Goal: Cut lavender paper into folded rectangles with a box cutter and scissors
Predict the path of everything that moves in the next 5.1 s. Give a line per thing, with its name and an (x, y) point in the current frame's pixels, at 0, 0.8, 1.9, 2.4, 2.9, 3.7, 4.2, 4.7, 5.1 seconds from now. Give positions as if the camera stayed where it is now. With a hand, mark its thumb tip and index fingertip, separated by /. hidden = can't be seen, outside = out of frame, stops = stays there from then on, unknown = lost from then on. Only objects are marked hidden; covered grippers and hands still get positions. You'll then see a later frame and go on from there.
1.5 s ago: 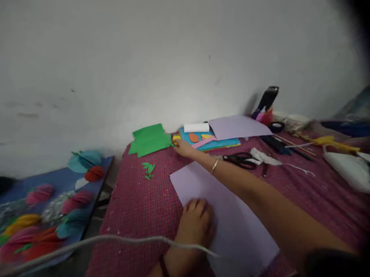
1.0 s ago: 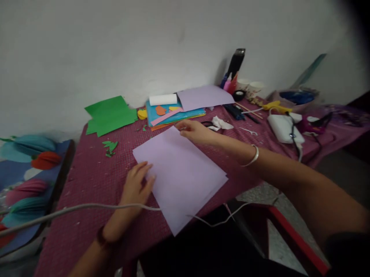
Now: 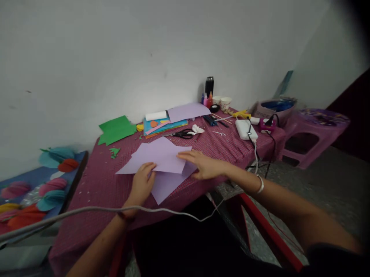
lavender paper sheet: (157, 157) (227, 124) hidden (172, 153) (171, 184) (170, 177) (171, 180) (172, 179) (168, 182)
lavender paper sheet: (166, 183) (167, 166) (181, 114) stops
left hand: (155, 171)/(159, 166) (149, 154)/(145, 153) (157, 116)/(153, 111) (135, 141)/(133, 133) (140, 201)/(144, 209) (141, 194)/(131, 181) (140, 197)/(141, 193) (138, 199)/(142, 194) (138, 200)/(140, 197)
right hand: (193, 175)/(177, 156) (256, 132)/(256, 130) unknown

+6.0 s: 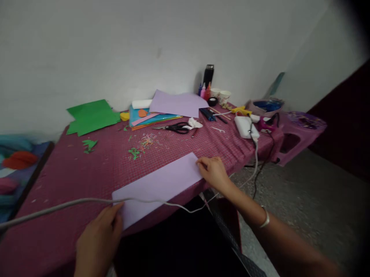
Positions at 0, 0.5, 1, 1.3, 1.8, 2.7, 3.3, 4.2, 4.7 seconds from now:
lavender paper sheet: (159, 188) (166, 184) (166, 184) (160, 188) (160, 187) (164, 180) (151, 184) (161, 185) (165, 178)
left hand: (120, 211)/(124, 204) (120, 215)/(127, 203) (117, 213)/(125, 201) (118, 210)/(122, 202) (119, 212)/(123, 202) (149, 193)/(159, 185) (176, 182)/(180, 169) (135, 210)/(135, 188) (148, 213)/(155, 198)
right hand: (201, 163)/(198, 165) (201, 164)/(200, 165) (200, 164)/(199, 165) (201, 163)/(198, 165) (202, 165)/(199, 165) (188, 173)/(183, 170) (194, 172)/(193, 171) (192, 175)/(192, 156) (198, 179)/(196, 159)

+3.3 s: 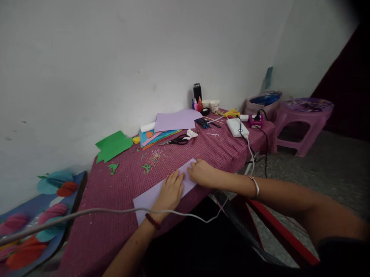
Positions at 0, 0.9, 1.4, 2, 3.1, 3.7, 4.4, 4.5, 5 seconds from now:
lavender paper sheet: (162, 190) (170, 190) (172, 184) (169, 188) (168, 189) (167, 185) stops
left hand: (181, 185)/(183, 175) (152, 213)/(150, 196) (163, 214)/(167, 202) (148, 222)/(154, 213) (161, 212)/(168, 207) (140, 207)/(140, 211) (141, 199)/(140, 205) (141, 199)/(140, 205) (140, 202)/(141, 210)
right hand: (194, 175)/(194, 175) (193, 178)/(192, 163) (199, 180)/(195, 164) (195, 180)/(190, 182) (181, 194)/(175, 191) (195, 161)/(198, 165) (193, 161)/(196, 162) stops

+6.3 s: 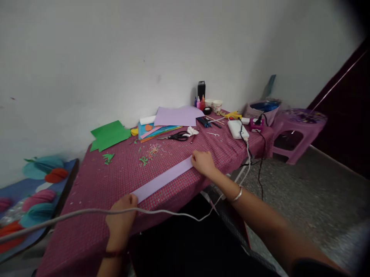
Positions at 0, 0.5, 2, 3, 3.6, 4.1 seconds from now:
left hand: (132, 195)/(134, 205) (138, 189)/(146, 175) (190, 180)/(190, 168) (139, 198)/(139, 182) (153, 209)/(155, 209) (167, 195)/(165, 198)
right hand: (193, 156)/(194, 157) (193, 156)/(194, 157) (175, 164)/(172, 156) (210, 151)/(208, 143) (204, 168)/(197, 163) (195, 145)/(191, 145)

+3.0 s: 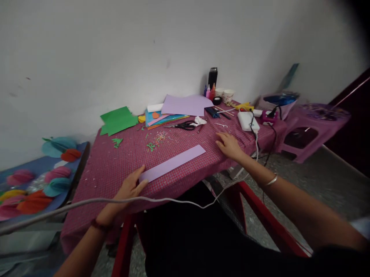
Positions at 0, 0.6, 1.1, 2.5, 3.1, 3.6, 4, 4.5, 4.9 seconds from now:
lavender paper sheet: (172, 163) (172, 167) (171, 162) hidden (104, 168) (120, 166) (138, 166) stops
blue and black box cutter: (213, 112) (213, 112) (213, 112) hidden (192, 186) (188, 188) (188, 179) (161, 188) (161, 197)
left hand: (147, 180)/(146, 166) (159, 190)/(161, 190) (173, 178)/(171, 181) unknown
right hand: (217, 141)/(215, 134) (210, 157)/(203, 152) (203, 134)/(198, 134) (208, 110)/(210, 108) (189, 195)/(184, 191) (185, 187)/(182, 188) (191, 169)/(177, 172) (173, 193)/(166, 182) (175, 200)/(172, 202)

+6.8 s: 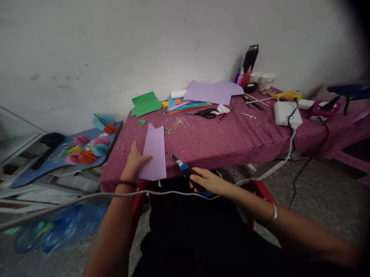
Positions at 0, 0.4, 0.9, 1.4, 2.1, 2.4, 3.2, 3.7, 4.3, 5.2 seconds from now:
lavender paper sheet: (154, 152) (153, 141) (148, 127) (149, 130) (148, 130) (148, 130) (148, 129) (148, 130) (150, 131) (168, 145)
blue and black box cutter: (194, 177) (198, 172) (196, 175) (196, 176) (195, 177) (196, 177) (195, 177) (196, 176) (198, 175) (204, 185)
left hand: (153, 158)/(139, 144) (154, 144)/(154, 143) (159, 137)/(156, 134) (158, 140)/(155, 136) (157, 140)/(154, 136) (158, 141)/(154, 137) (156, 141)/(153, 137) (156, 140)/(153, 136) (160, 142)/(157, 139) (168, 152)/(155, 135)
right hand: (188, 176)/(188, 179) (192, 171)/(194, 175) (192, 181)/(193, 185) (192, 183)/(194, 188) (192, 184)/(194, 188) (193, 184)/(194, 187) (193, 184)/(194, 187) (194, 184)/(191, 184) (194, 181)/(193, 183) (199, 183)/(194, 183)

